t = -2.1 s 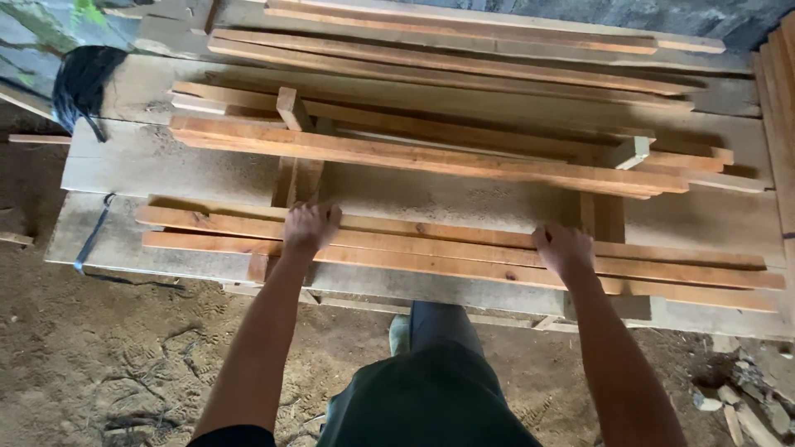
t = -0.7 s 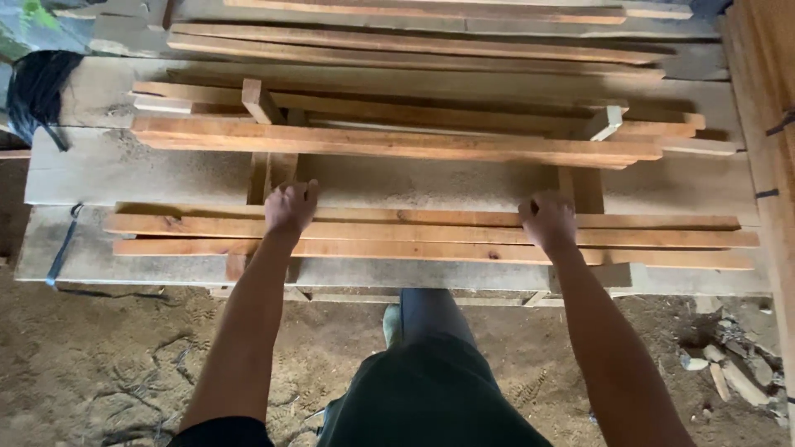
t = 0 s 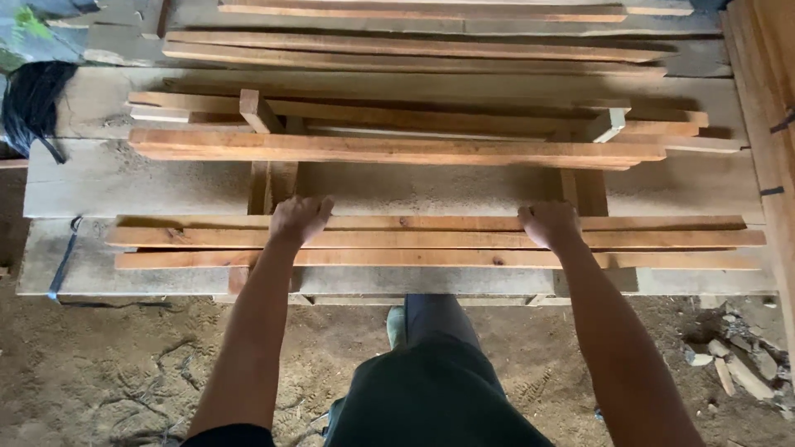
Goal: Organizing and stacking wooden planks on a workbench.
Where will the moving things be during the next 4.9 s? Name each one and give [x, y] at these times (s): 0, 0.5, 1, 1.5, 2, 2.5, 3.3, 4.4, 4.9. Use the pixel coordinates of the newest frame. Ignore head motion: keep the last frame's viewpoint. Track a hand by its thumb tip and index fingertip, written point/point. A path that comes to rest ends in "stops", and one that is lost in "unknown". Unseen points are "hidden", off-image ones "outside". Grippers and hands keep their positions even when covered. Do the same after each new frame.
bunch of orange wooden planks: [397, 149] [397, 149] [397, 149] [399, 149] [401, 151] [407, 159] [409, 194] [402, 223] [402, 224]
left hand: [336, 201]/[318, 225] [327, 197]/[316, 217] [319, 197]/[314, 214] [339, 161]/[338, 135] [336, 172]/[332, 153] [338, 178]/[332, 161] [364, 192]/[333, 204] [327, 209]/[317, 202] [327, 209]/[323, 215]
right hand: [527, 214]/[537, 237] [529, 213]/[535, 234] [523, 212]/[531, 227] [514, 176]/[523, 142] [518, 179]/[526, 169] [520, 181]/[528, 174] [495, 187]/[514, 190] [506, 224]/[533, 211] [510, 223]/[529, 219]

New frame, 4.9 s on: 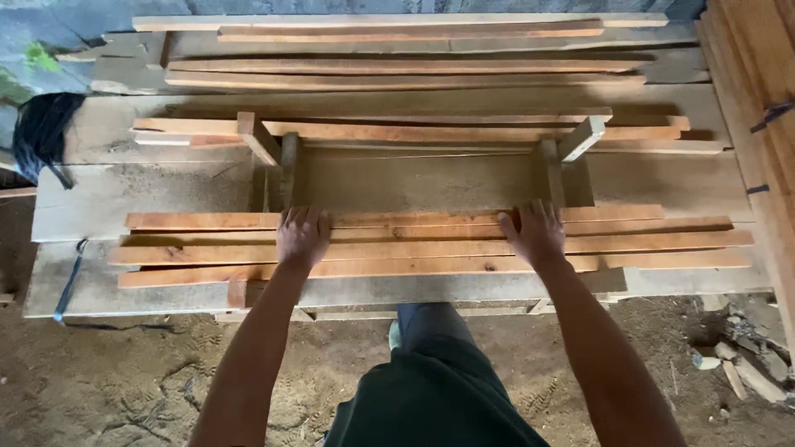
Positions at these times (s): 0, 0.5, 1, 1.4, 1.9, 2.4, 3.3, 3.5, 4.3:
left hand: [326, 213]/[322, 220] [291, 205]/[287, 218] [331, 209]/[324, 219] [329, 206]/[315, 225] [319, 211]/[316, 215] [326, 214]/[313, 221] [360, 236]/[344, 201] [372, 247]/[367, 208] [509, 274]/[501, 222]
right hand: [500, 219]/[518, 216] [524, 213]/[539, 210] [497, 216]/[516, 218] [494, 207]/[515, 215] [483, 207]/[503, 212] [496, 205]/[510, 226] [482, 222]/[502, 202] [485, 220]/[500, 207] [529, 223]/[519, 201]

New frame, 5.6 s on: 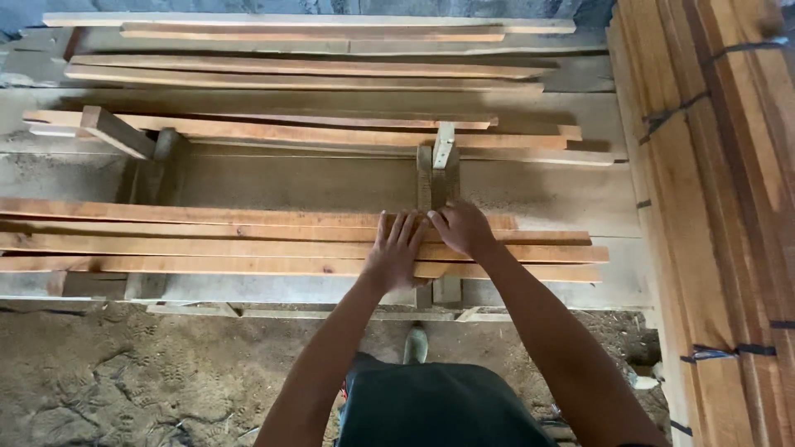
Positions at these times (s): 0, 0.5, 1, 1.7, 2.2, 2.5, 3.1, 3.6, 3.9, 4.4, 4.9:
bunch of orange wooden planks: [242, 217] [245, 214] [242, 214] [253, 217] [255, 222] [256, 219] [256, 217] [256, 215] [255, 215] [248, 212] [212, 220]
left hand: [420, 278]/[427, 221] [419, 283]/[429, 221] [419, 279]/[428, 220] [387, 277]/[386, 218] [295, 279]/[287, 220] [292, 278]/[283, 220] [290, 278]/[282, 223] [289, 277]/[281, 219] [292, 278]/[286, 219] [207, 272]/[193, 205] [142, 234]/[131, 207]
right hand: [433, 213]/[444, 226] [433, 217]/[442, 221] [433, 216]/[441, 220] [394, 229]/[411, 225] [295, 235]/[323, 214] [298, 230]/[323, 215] [298, 214]/[317, 222] [302, 209]/[319, 216] [294, 208]/[313, 215] [288, 205]/[304, 212] [163, 210]/[192, 219]

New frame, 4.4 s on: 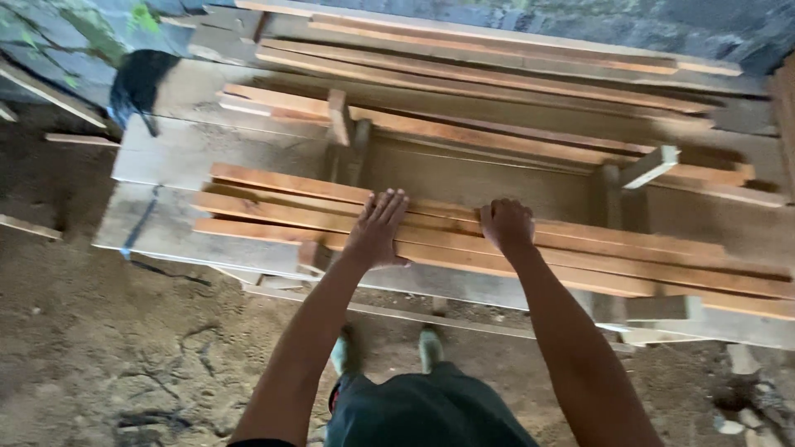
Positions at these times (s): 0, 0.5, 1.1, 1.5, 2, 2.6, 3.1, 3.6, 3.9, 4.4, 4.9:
bunch of orange wooden planks: [453, 212] [461, 218] [463, 218] [464, 216] [477, 216] [468, 209] [475, 210] [450, 208] stops
left hand: [401, 265]/[408, 199] [355, 221]/[355, 194] [366, 270]/[366, 199] [371, 230]/[370, 194] [245, 185]/[247, 167] [235, 186]/[232, 167] [234, 188]/[230, 169] [205, 170]/[227, 156] [209, 185]/[212, 165] [196, 207]/[196, 209] [173, 204]/[184, 199]
right hand: [486, 210]/[494, 218] [370, 201]/[389, 213] [380, 208]/[386, 211] [368, 199]/[395, 214] [389, 194]/[406, 202] [322, 194]/[344, 191] [311, 189]/[337, 184] [245, 190]/[274, 170] [252, 190]/[275, 168] stops

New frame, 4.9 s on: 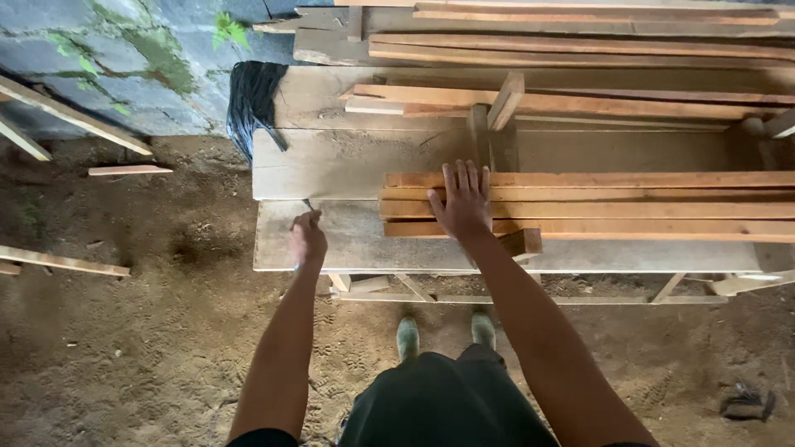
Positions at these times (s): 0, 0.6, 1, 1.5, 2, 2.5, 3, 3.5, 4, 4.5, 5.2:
black plastic tie strap: [306, 236] [310, 224] [318, 222] [449, 118] [505, 177] outside outside outside [734, 123] outside outside
left hand: [313, 221]/[322, 214] [316, 202]/[325, 193] [322, 206]/[329, 193] [438, 105]/[457, 88] [505, 162]/[503, 146] [652, 156]/[659, 142] [713, 154]/[710, 155] [606, 116]/[609, 116] [535, 104]/[551, 107] [624, 97]/[631, 98] [706, 88]/[706, 104]
right hand: [430, 193]/[447, 167] [430, 194]/[445, 168] [431, 194]/[447, 167] [433, 192]/[447, 163] [505, 147]/[492, 141] [671, 143]/[646, 171] [765, 187]/[756, 213] [786, 182]/[778, 198] [769, 146]/[763, 144] [657, 138]/[653, 160] outside/[783, 23]

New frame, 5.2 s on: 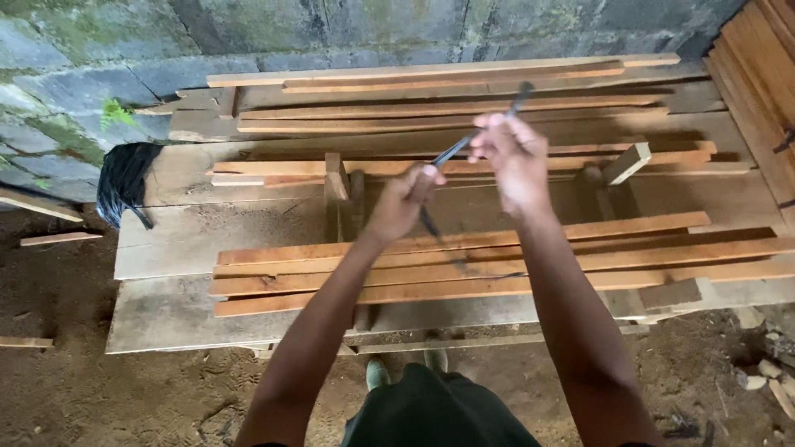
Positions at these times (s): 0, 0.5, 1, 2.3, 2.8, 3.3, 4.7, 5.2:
black plastic tie strap: [425, 180] [426, 159] [424, 183] [491, 221] [488, 221] [463, 218] stops
left hand: [434, 172]/[445, 184] [377, 166]/[379, 174] [397, 197]/[421, 179] [413, 231]/[407, 237] [409, 229]/[401, 235] [407, 229]/[402, 223] [428, 297]/[427, 290] [423, 297]/[426, 290]
right hand: [497, 119]/[480, 117] [557, 145]/[545, 149] [464, 185]/[471, 162] [463, 213]/[468, 215] [458, 218]/[461, 223] [438, 217]/[437, 220] [434, 214]/[438, 222] [438, 206]/[440, 208]

